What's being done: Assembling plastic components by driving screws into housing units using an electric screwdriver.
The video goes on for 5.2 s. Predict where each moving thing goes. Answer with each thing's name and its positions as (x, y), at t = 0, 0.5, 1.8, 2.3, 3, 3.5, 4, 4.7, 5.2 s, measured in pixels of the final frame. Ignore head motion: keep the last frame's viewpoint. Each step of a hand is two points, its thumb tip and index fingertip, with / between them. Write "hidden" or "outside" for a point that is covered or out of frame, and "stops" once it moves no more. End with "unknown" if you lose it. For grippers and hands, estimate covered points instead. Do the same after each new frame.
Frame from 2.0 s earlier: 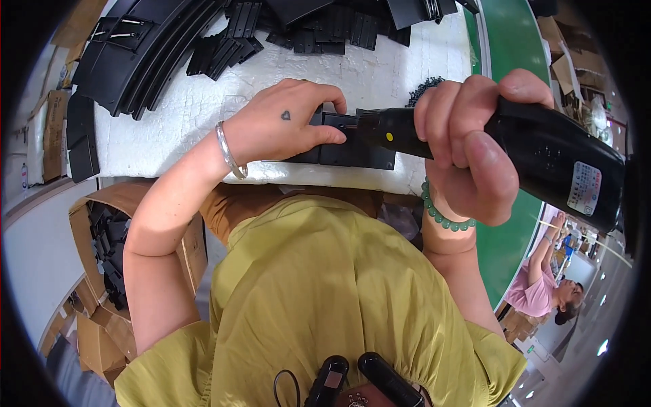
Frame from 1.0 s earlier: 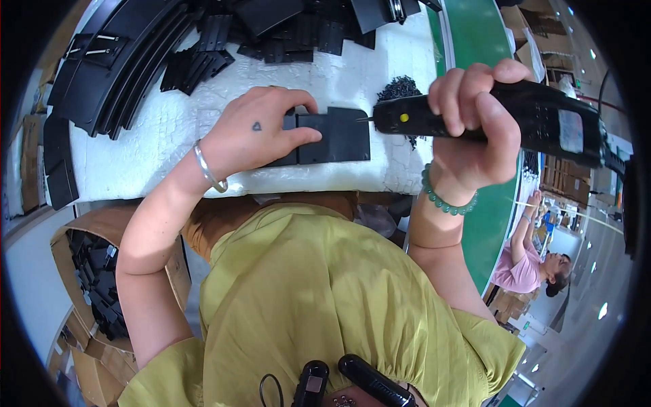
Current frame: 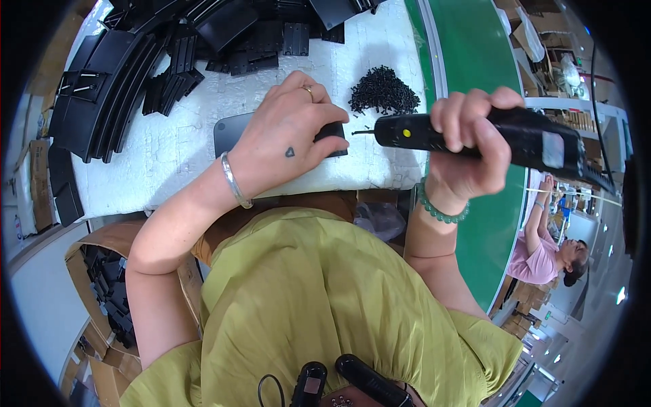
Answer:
black electric screwdriver: (478, 135) (495, 183) (426, 185) (371, 177) (361, 167) (416, 132) (374, 121) (373, 128) (402, 110)
black plastic housing: (280, 135) (280, 135) (280, 135) (285, 139) (287, 133) (296, 135) (250, 144) (57, 260) hidden
black plastic housing: (64, 184) (64, 184) (64, 184) (64, 184) (64, 184) (64, 184) (64, 184) (58, 224) hidden
left hand: (338, 137)/(341, 117) (350, 154)/(344, 142) (287, 140)/(295, 77) (295, 138)/(283, 109) (297, 133)/(286, 108) (270, 163)/(299, 94) (234, 218)/(240, 189) (67, 277)/(66, 269) (57, 202)/(51, 190)
right hand: (485, 126)/(500, 90) (542, 207)/(579, 168) (454, 210)/(494, 148) (355, 189)/(388, 116) (344, 187)/(379, 122) (357, 169)/(371, 86) (328, 167)/(345, 79) (356, 121)/(356, 63) (377, 104)/(380, 58)

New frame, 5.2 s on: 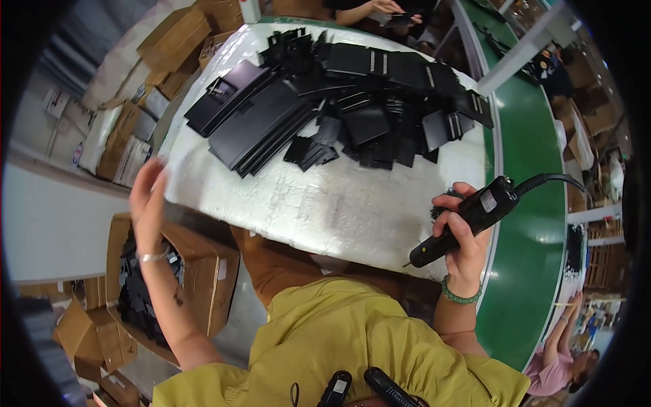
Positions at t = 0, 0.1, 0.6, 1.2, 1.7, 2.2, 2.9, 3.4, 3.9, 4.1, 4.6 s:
black electric screwdriver: (465, 222) (472, 230) (506, 259) (505, 251) (508, 249) (500, 247) (503, 244) (511, 235) (518, 263) (516, 266) (510, 269)
black plastic housing: (374, 64) (374, 64) (384, 54) (381, 220) (381, 220) (381, 220) (387, 221) (402, 221) (370, 217) stops
small black cover plate: hidden hidden hidden hidden (395, 154) (377, 220) (379, 222) (378, 217) stops
left hand: (163, 174)/(160, 160) (282, 114)/(279, 91) (379, 79)/(386, 26) (396, 167)/(405, 137) (392, 152)/(404, 137) (372, 215)/(384, 201) (374, 225)/(388, 208) (390, 223)/(405, 201) (432, 242)/(438, 235) (432, 241)/(437, 235) (425, 248)/(433, 241)
right hand: (452, 216)/(459, 184) (461, 225)/(468, 193) (503, 251)/(510, 226) (506, 243)/(509, 217) (509, 238)/(513, 213) (507, 235)/(511, 209) (509, 233)/(513, 206) (516, 222)/(526, 202) (545, 274)/(565, 243) (543, 284)/(566, 251) (541, 299)/(567, 260)

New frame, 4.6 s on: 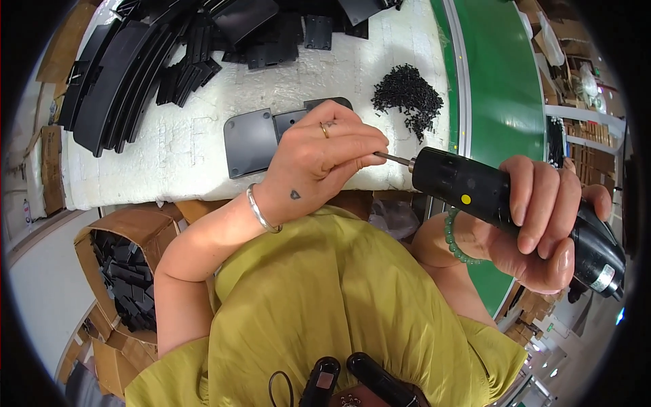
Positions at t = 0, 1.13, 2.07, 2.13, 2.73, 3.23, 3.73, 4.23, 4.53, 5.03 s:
black electric screwdriver: (514, 203) (395, 114) (316, 112) (323, 114) (301, 127) (308, 134) (431, 126) (470, 145) (489, 185) (458, 242)
black plastic housing: (275, 135) (296, 141) (304, 144) (305, 144) (307, 145) (313, 144) (307, 152) (296, 143) (260, 141) (260, 141)
small black cover plate: (288, 124) (297, 136) (306, 129) (307, 127) (312, 124) (321, 122) (309, 147) (292, 134) (275, 132) hidden
left hand: (372, 159)/(380, 148) (302, 138)/(289, 109) (310, 139)/(300, 111) (311, 139)/(300, 112) (314, 137)/(303, 110) (316, 138)/(308, 108) (310, 154)/(305, 124) (307, 145)/(305, 107) (359, 144)/(363, 125) (329, 162)/(335, 155)
right hand: (562, 266)/(604, 214) (420, 114)/outside (296, 114)/outside (312, 111)/outside (301, 128)/(290, 21) (298, 139)/(341, 41) (458, 115)/(477, 40) (473, 129)/(497, 102) (518, 193)/(550, 155) (471, 291)/(529, 267)

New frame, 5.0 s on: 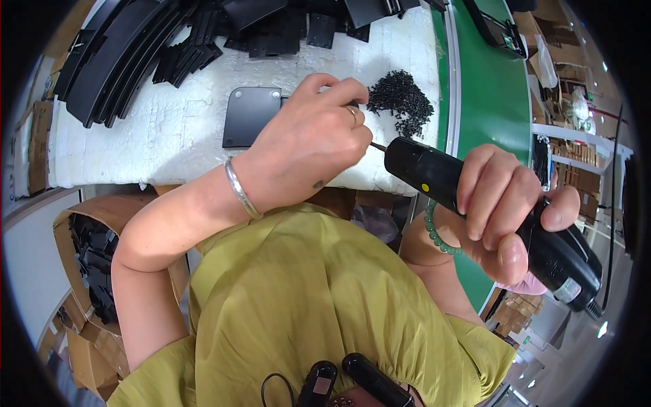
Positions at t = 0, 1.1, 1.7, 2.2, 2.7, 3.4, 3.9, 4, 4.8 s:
black electric screwdriver: (493, 203) (375, 184) (466, 159) (451, 94) (412, 105) (459, 133) (478, 169) stops
black plastic housing: (273, 114) (300, 124) (290, 61) (332, 101) (259, 125) (86, 139) (60, 146) stops
black plastic housing: hidden hidden hidden hidden outside outside outside outside (295, 126)
left hand: (343, 146)/(350, 138) (314, 124)/(297, 96) (281, 80)/(270, 50) (287, 97)/(338, 79) (254, 197)/(255, 144) unknown
right hand: (506, 251)/(556, 217) (333, 195)/(390, 139) (502, 155)/(517, 101) (379, 120)/(405, 58) (352, 142)/(370, 46) (450, 116)/(448, 85) (479, 161)/(480, 130) (480, 160)/(479, 128) (478, 160)/(478, 124)

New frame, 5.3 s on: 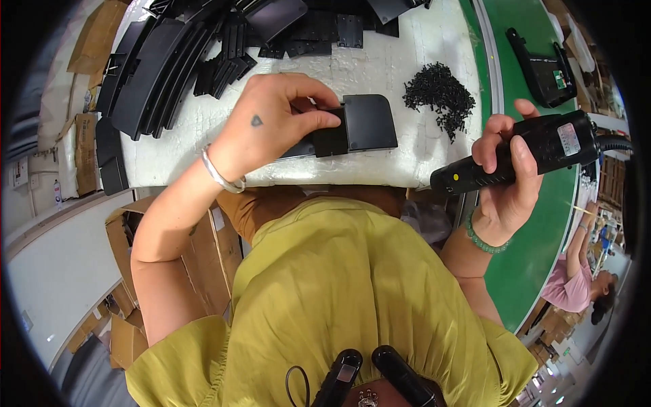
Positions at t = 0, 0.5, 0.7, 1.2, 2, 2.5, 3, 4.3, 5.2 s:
black electric screwdriver: (514, 155) (513, 153) (520, 142) (514, 81) (548, 134) (542, 177) (514, 213) (406, 1) (449, 74)
black plastic housing: (334, 128) (334, 128) (334, 126) (338, 124) (294, 119) stops
left hand: (330, 119)/(330, 104) (333, 116)/(335, 98) (328, 121)/(332, 96) (333, 136)/(329, 101) (398, 72)/(407, 77) (389, 77)/(408, 87) (380, 88)/(401, 97) (313, 78)/(311, 72) (341, 143)/(320, 52)
right hand: (517, 140)/(512, 99) (517, 137)/(512, 98) (533, 129)/(529, 82) (508, 57)/(515, 36) unknown

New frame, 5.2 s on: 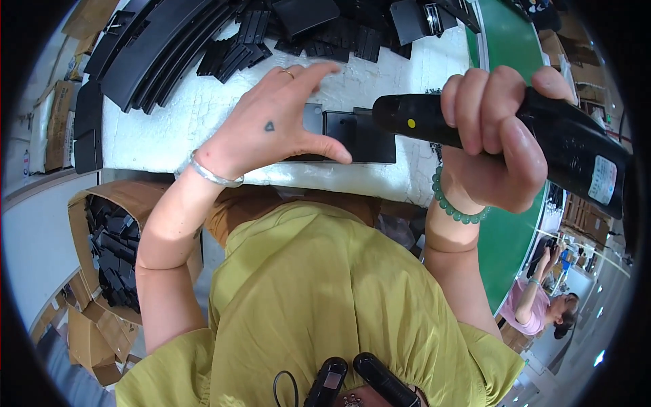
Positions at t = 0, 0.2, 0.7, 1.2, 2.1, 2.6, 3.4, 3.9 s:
black electric screwdriver: (498, 127) (488, 127) (480, 133) (451, 116) (515, 133) (525, 161) (507, 201) (451, 180)
black plastic housing: (336, 136) (333, 138) (332, 142) (331, 143) (336, 131) (317, 122) (317, 122) (338, 130)
left hand: (349, 152)/(349, 60) (342, 154)/(326, 91) (343, 139)/(335, 112) (343, 138)/(338, 112) (339, 124)/(339, 94) (402, 132)/(410, 118) (372, 137)/(405, 95) (340, 140)/(334, 101)
right hand: (520, 145)/(557, 69) (486, 136)/(504, 39) (473, 144)/(494, 43) (396, 106)/(423, 50) (505, 111)/(520, 98) (532, 150)/(551, 125) (520, 236)/(571, 200) (442, 183)/(477, 114)

